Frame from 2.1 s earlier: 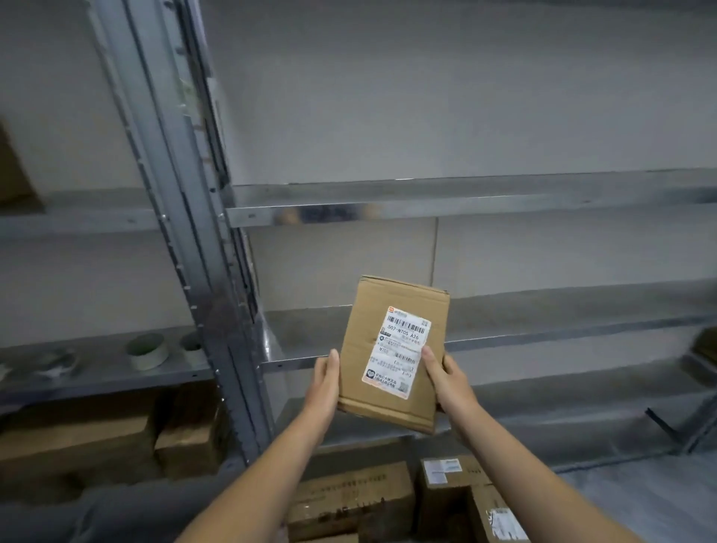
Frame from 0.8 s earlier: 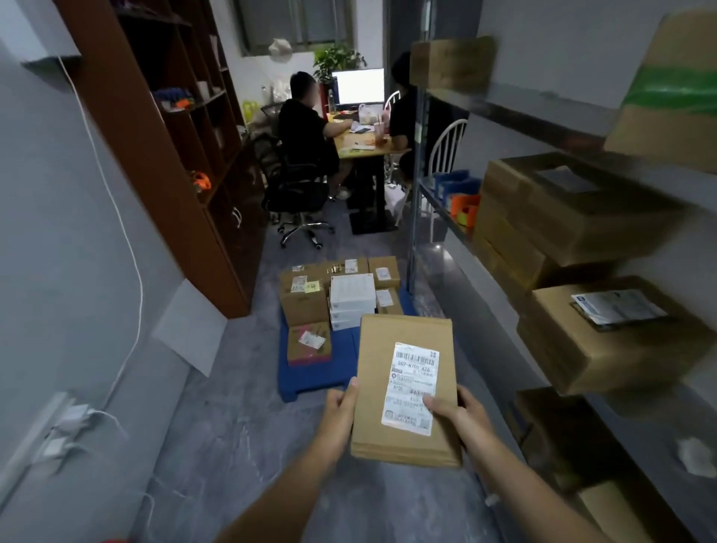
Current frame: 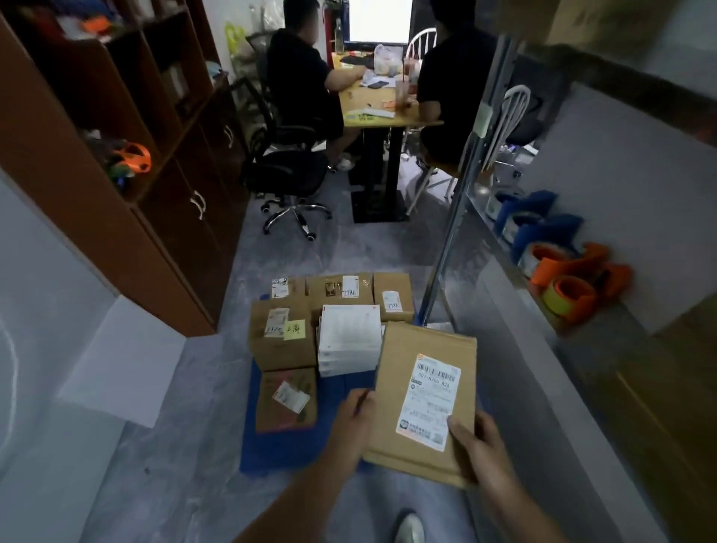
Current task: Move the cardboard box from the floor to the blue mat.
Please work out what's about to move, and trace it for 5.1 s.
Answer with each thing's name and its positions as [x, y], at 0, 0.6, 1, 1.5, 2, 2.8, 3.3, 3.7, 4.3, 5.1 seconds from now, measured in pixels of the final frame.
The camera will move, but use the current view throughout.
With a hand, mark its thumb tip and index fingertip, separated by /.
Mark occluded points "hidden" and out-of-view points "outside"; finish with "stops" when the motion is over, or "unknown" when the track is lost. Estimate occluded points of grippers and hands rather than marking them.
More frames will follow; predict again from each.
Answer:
flat plain cardboard box with white shipping label: [422, 402] [418, 356] [405, 349] [398, 339] stops
left hand: [371, 393]/[375, 397] [396, 341]/[402, 330] [389, 343]/[387, 330] [388, 327]/[392, 318] [378, 223]/[366, 206] [404, 193]/[417, 157] outside unknown
right hand: [445, 426]/[457, 411] [439, 331]/[442, 324] [421, 332]/[422, 321] [417, 323]/[416, 316] [403, 235]/[396, 227] [421, 224]/[443, 201] outside unknown

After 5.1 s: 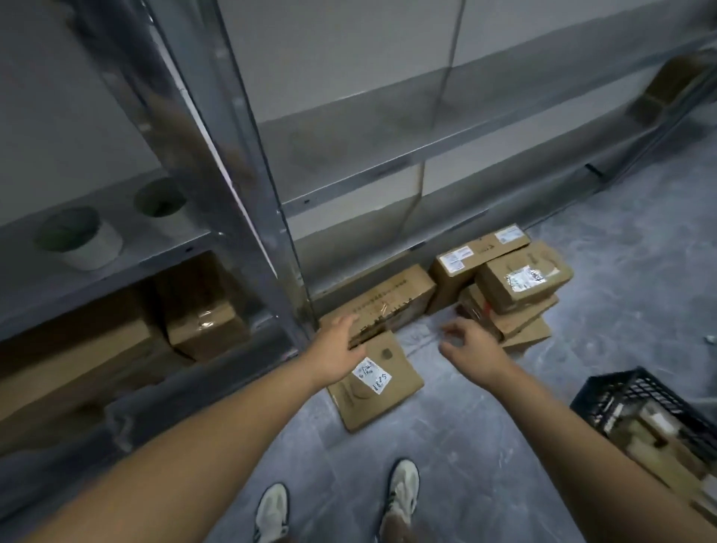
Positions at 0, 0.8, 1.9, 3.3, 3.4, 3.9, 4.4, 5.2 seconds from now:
cardboard box with slanted label marked 8825: [373, 382] [368, 381] [306, 407] hidden hidden outside outside outside
left hand: [365, 347]/[357, 314] [337, 402]/[336, 403] [232, 517]/[222, 479] unknown
right hand: [440, 348]/[441, 329] [398, 372]/[403, 364] [395, 390]/[375, 367] outside outside outside outside outside

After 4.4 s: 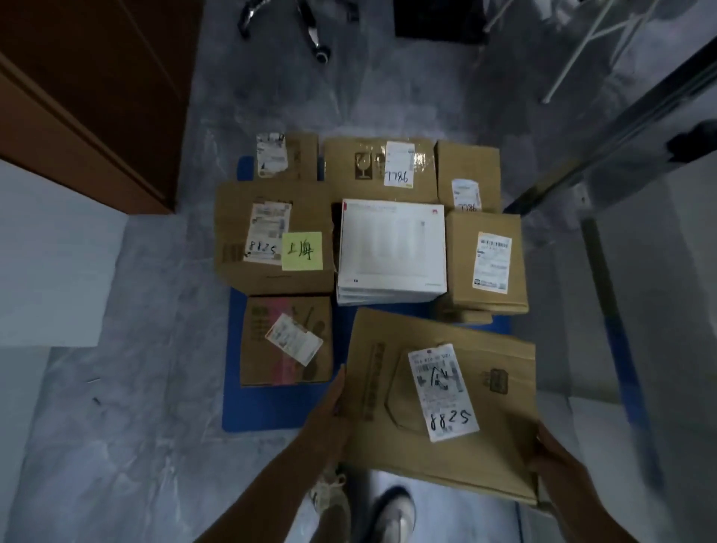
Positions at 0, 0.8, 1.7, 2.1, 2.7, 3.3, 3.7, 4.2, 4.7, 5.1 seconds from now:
cardboard box with slanted label marked 8825: [440, 403] [370, 361] [367, 336] stops
left hand: [353, 422]/[344, 370] [322, 381]/[307, 355] [516, 96]/[525, 63] unknown
right hand: [530, 453]/[532, 416] [428, 362]/[430, 338] [592, 83]/[579, 31] unknown

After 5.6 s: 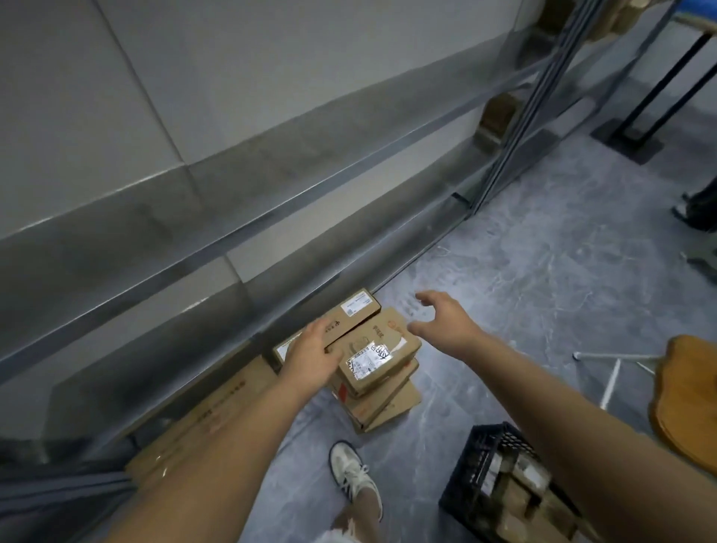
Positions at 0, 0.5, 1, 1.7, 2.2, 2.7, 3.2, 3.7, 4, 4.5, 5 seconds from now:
small cardboard box with red round logo and scribbled label: [373, 352] [373, 352] [373, 346] [260, 341] outside hidden hidden hidden hidden hidden outside
left hand: [342, 349]/[334, 322] [334, 374]/[329, 366] [351, 374]/[349, 368] [202, 460]/[183, 427] unknown
right hand: [408, 324]/[417, 294] [394, 322]/[404, 310] [397, 326]/[397, 325] [310, 289]/[294, 270] outside unknown

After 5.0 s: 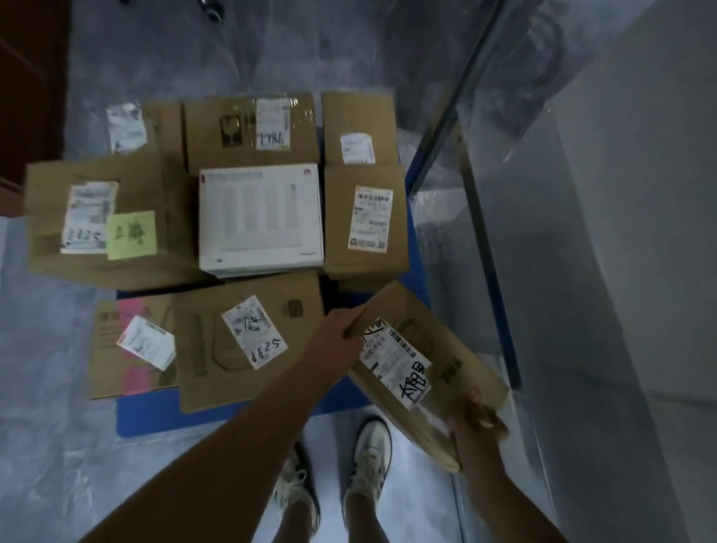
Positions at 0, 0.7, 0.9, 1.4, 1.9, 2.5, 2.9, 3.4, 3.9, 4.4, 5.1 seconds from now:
small cardboard box with red round logo and scribbled label: [421, 373] [397, 333] [384, 324] [380, 321] [389, 314] stops
left hand: [354, 337]/[367, 303] [341, 329]/[340, 331] [338, 335]/[334, 328] [353, 348]/[352, 322] unknown
right hand: [449, 415]/[461, 405] [426, 341]/[435, 320] [426, 332]/[433, 309] [404, 327]/[407, 296] unknown

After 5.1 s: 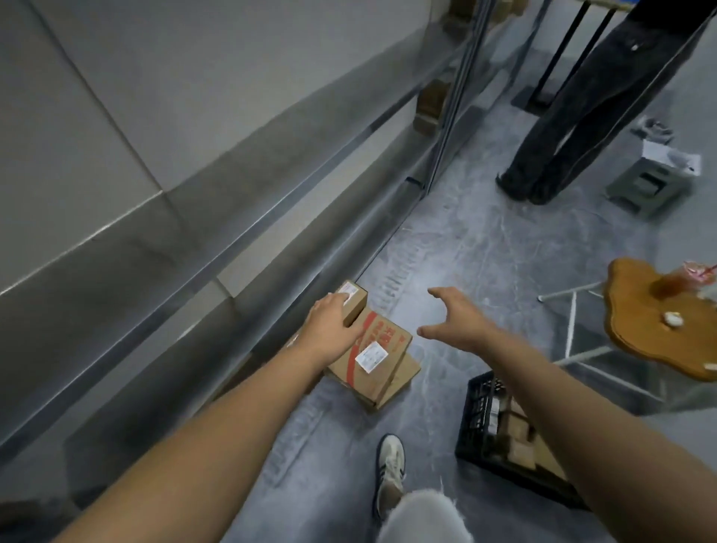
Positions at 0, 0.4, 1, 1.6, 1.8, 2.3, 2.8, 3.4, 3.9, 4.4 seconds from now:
cardboard box with red stripe and red lettering: [371, 356] [371, 356] [374, 359] [384, 286] [369, 297] [206, 482] hidden hidden hidden hidden
left hand: [368, 320]/[356, 299] [356, 332]/[347, 323] [351, 382]/[351, 379] [329, 299]/[321, 291] [312, 333]/[296, 315] outside unknown
right hand: [415, 329]/[429, 287] [405, 316]/[408, 300] [397, 333]/[396, 333] [451, 265]/[444, 266] [440, 268]/[430, 271] [282, 379]/[275, 379] outside unknown

